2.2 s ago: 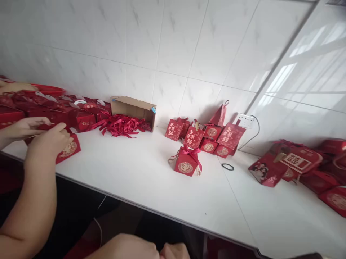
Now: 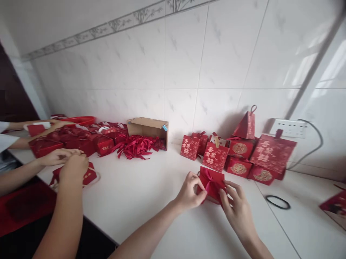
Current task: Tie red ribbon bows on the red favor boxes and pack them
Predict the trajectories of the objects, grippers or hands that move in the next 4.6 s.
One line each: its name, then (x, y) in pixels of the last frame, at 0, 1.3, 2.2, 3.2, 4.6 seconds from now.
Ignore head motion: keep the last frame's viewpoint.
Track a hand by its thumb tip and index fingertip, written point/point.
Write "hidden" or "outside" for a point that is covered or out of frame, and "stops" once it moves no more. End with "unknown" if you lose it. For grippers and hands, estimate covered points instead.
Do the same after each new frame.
left hand: (206, 193)/(204, 192) (203, 184)/(197, 190) (199, 179)/(192, 188) (200, 180)/(200, 185) (209, 195)/(212, 199)
right hand: (222, 191)/(218, 191) (226, 189)/(223, 195) (227, 185)/(226, 197) (214, 204)/(223, 171) (213, 203)/(234, 177)

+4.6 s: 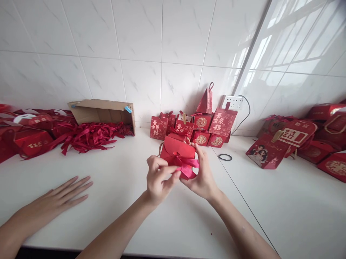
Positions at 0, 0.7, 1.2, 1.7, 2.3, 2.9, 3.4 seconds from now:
red favor box with ribbon bow and gold rope handles: (178, 156) (188, 151) (165, 164) (171, 149) (327, 214) hidden hidden
left hand: (175, 165)/(178, 168) (162, 157)/(162, 161) unknown
right hand: (180, 172)/(195, 144) (203, 146)/(185, 148) (189, 145)/(168, 161) (182, 180)/(180, 127) unknown

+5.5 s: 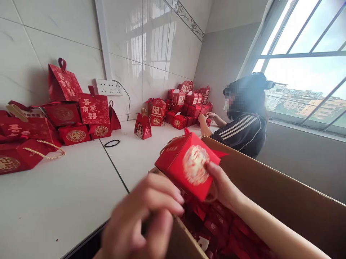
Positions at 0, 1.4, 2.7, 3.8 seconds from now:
red favor box with ribbon bow and gold rope handles: (189, 165) (200, 169) (232, 197) (222, 218)
left hand: (167, 204)/(183, 218) (163, 168)/(165, 176) (182, 199)/(183, 208) (181, 201)/(181, 210)
right hand: (203, 161)/(190, 155) (211, 166)/(201, 160) (242, 201)/(236, 198) (227, 234)/(222, 199)

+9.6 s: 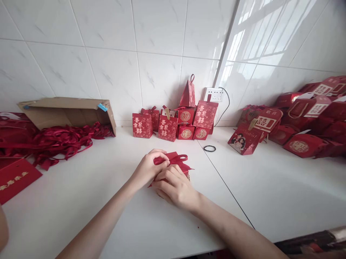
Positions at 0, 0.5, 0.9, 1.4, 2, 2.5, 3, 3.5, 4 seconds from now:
red favor box with ribbon bow and gold rope handles: (172, 169) (173, 173) (174, 173) (173, 178) (172, 178) (172, 180) (172, 177) stops
left hand: (169, 160)/(168, 162) (170, 163)/(170, 167) (169, 163)/(169, 166) (169, 163)/(169, 166) (170, 162)/(170, 165) (158, 156)/(154, 166) (156, 157)/(152, 166) (157, 155)/(151, 166) (163, 159)/(156, 167)
right hand: (157, 182)/(154, 185) (156, 189)/(153, 192) (152, 202)/(152, 202) (180, 163)/(192, 170) (185, 165)/(192, 170) (176, 159)/(184, 167) (181, 158)/(186, 166) (182, 157)/(188, 163) (179, 163)/(185, 172)

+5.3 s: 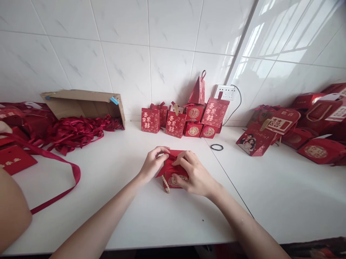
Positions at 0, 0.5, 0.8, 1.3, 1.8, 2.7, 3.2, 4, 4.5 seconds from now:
red favor box with ribbon bow and gold rope handles: (175, 171) (174, 172) (175, 172) (176, 172) (176, 173) (176, 172) (176, 153) stops
left hand: (168, 155)/(169, 156) (165, 158)/(174, 160) (173, 158)/(175, 162) (174, 160)/(176, 162) (177, 165)/(177, 156) (168, 152)/(158, 161) (179, 172)/(174, 178) (180, 174)/(174, 181) (181, 178)/(175, 184)
right hand: (176, 174)/(173, 168) (173, 174)/(170, 173) (172, 179)/(168, 180) (189, 175)/(187, 179) (183, 154)/(191, 165) (183, 183)/(182, 147) (175, 172)/(194, 140) (175, 175)/(200, 140) (176, 173)/(203, 141)

